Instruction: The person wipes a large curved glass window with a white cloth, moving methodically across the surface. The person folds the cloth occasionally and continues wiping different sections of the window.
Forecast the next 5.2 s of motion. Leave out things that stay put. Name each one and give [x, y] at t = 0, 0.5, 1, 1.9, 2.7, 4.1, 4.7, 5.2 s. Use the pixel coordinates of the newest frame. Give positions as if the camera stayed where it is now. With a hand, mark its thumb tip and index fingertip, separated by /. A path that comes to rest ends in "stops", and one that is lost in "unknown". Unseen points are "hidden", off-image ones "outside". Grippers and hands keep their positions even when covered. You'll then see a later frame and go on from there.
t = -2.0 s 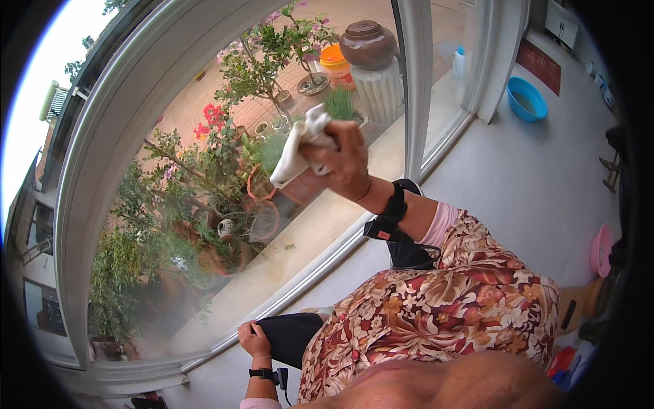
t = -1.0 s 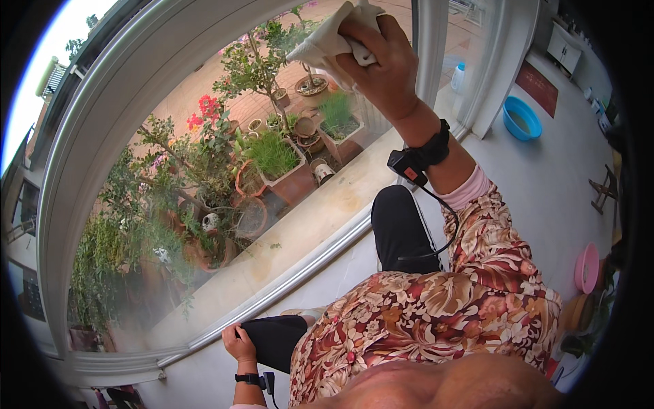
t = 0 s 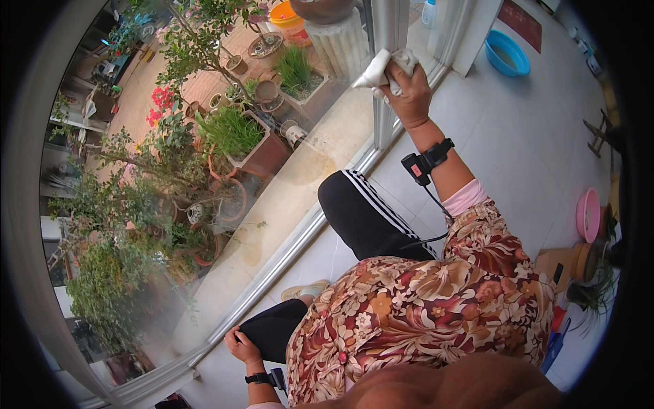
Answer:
white cloth: [384, 70] [380, 126] [365, 135] hidden [46, 120] hidden outside [46, 296]
left hand: [236, 333]/[238, 329] [233, 334]/[236, 331] [234, 328]/[237, 326] [242, 308]/[243, 309] [290, 269]/[289, 268] [286, 272]/[282, 273] [307, 230]/[302, 228] [312, 236]/[306, 236]
right hand: [382, 81]/[384, 59] [378, 133]/[384, 119] [371, 109]/[372, 107] unknown

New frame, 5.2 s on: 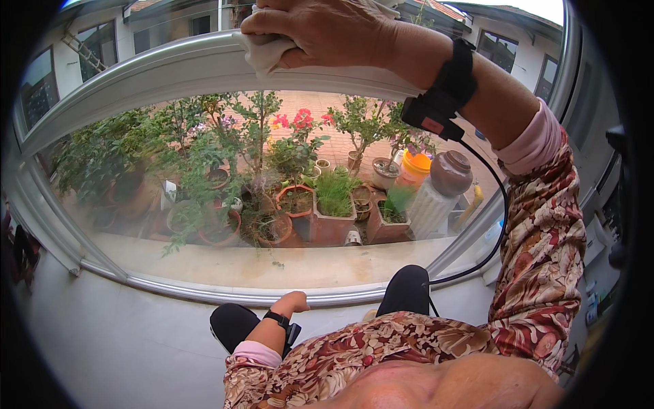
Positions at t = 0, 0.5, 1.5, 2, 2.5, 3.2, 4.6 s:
left hand: [307, 309]/[301, 306] [309, 305]/[304, 301] [319, 308]/[316, 304] [318, 306]/[312, 302] [325, 310]/[318, 304] [307, 313]/[301, 307] [316, 315]/[310, 310]
right hand: [279, 60]/[255, 29] outside outside outside unknown

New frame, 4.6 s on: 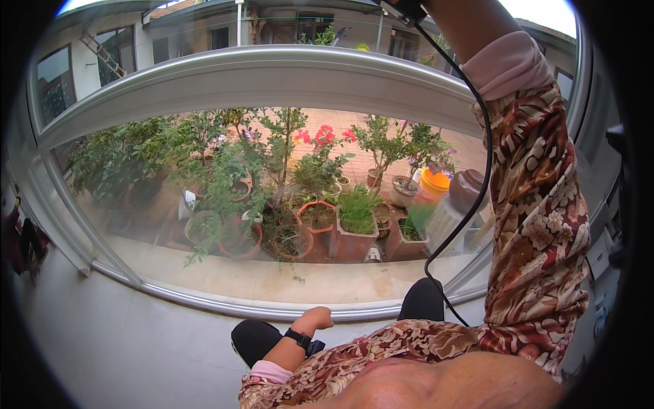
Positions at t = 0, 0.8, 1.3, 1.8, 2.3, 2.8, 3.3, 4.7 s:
white cloth: hidden hidden [554, 67] [479, 11] outside [336, 10] hidden [410, 60]
left hand: [331, 325]/[325, 321] [324, 321]/[317, 317] [322, 323]/[316, 317] [327, 324]/[322, 318] [328, 323]/[322, 318] [316, 322]/[310, 316] [313, 324]/[306, 320] [315, 326]/[307, 322]
right hand: outside outside [551, 67]/[559, 67] outside outside [355, 30]/[339, 6] [529, 51]/[544, 42] [418, 84]/[415, 65]

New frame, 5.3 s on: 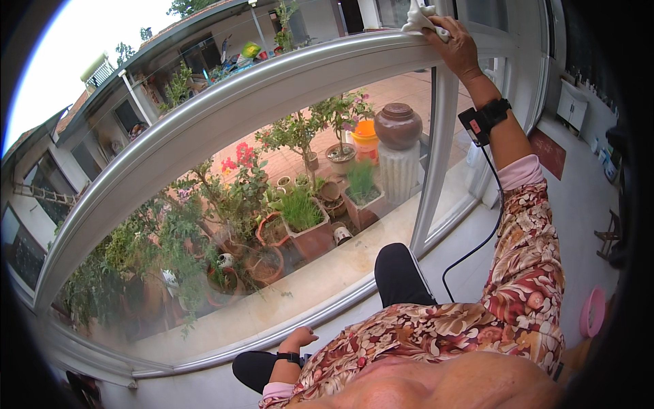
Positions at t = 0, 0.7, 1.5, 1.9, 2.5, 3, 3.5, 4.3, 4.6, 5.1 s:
white cloth: [421, 18] [320, 30] [37, 243] [33, 226] [105, 136] [337, 31] [422, 31] [298, 292] [304, 302] [139, 296]
left hand: [319, 339]/[312, 335] [327, 330]/[320, 326] [326, 330]/[321, 327] [321, 329]/[318, 327] [318, 331]/[311, 329] [315, 339]/[309, 338] [319, 339]/[311, 336] [296, 312]/[293, 296] [309, 305]/[312, 294] [148, 295]/[133, 293]
right hand: [423, 30]/[428, 20] [326, 50]/[324, 29] [60, 169]/[36, 213] [48, 240]/[45, 222] [122, 156]/[111, 128] [336, 52]/[336, 30] [412, 38]/[419, 23] [294, 282]/[286, 286] [301, 297]/[291, 296] [323, 292]/[325, 296]

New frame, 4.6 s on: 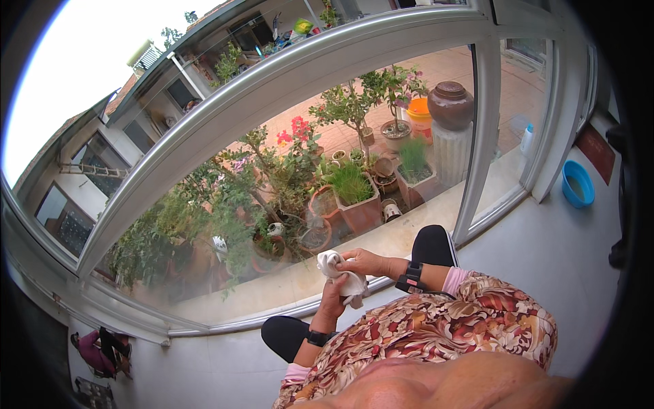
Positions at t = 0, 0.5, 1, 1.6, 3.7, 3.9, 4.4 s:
white cloth: [339, 272] [184, 254] [258, 164] [256, 193] [240, 240] [296, 224] [192, 240]
left hand: [344, 275]/[349, 266] [193, 254]/[179, 252] [276, 169]/[242, 154] [285, 199]/[282, 183] [255, 236]/[230, 240] [325, 223]/[323, 215] [213, 235]/[184, 235]
right hand: [336, 266]/[328, 265] [362, 265]/[364, 270] [360, 287]/[364, 289] [362, 288]/[366, 289] [365, 293]/[370, 294] stops

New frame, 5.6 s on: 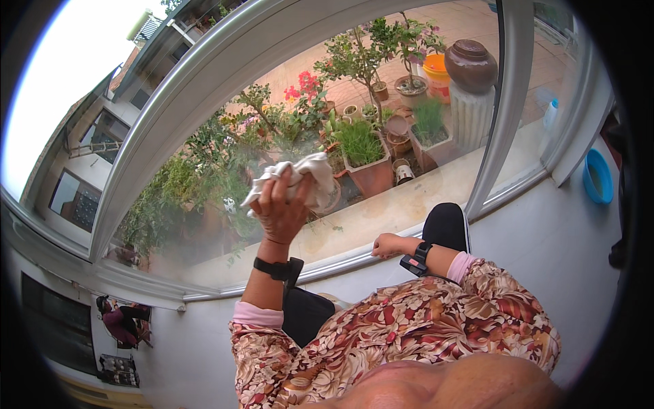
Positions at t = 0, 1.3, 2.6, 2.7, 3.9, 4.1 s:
white cloth: [294, 181] [211, 203] [202, 257] [219, 260] [154, 213] [139, 230]
left hand: [302, 191]/[308, 177] [235, 201]/[213, 197] [209, 251]/[207, 255] [222, 254]/[221, 257] [169, 209]/[148, 209] [149, 227]/[131, 230]
right hand: [372, 255]/[375, 256] [380, 254]/[384, 252] [441, 232]/[438, 231] [440, 232]/[437, 231] [447, 236]/[444, 235] [445, 235]/[442, 233]

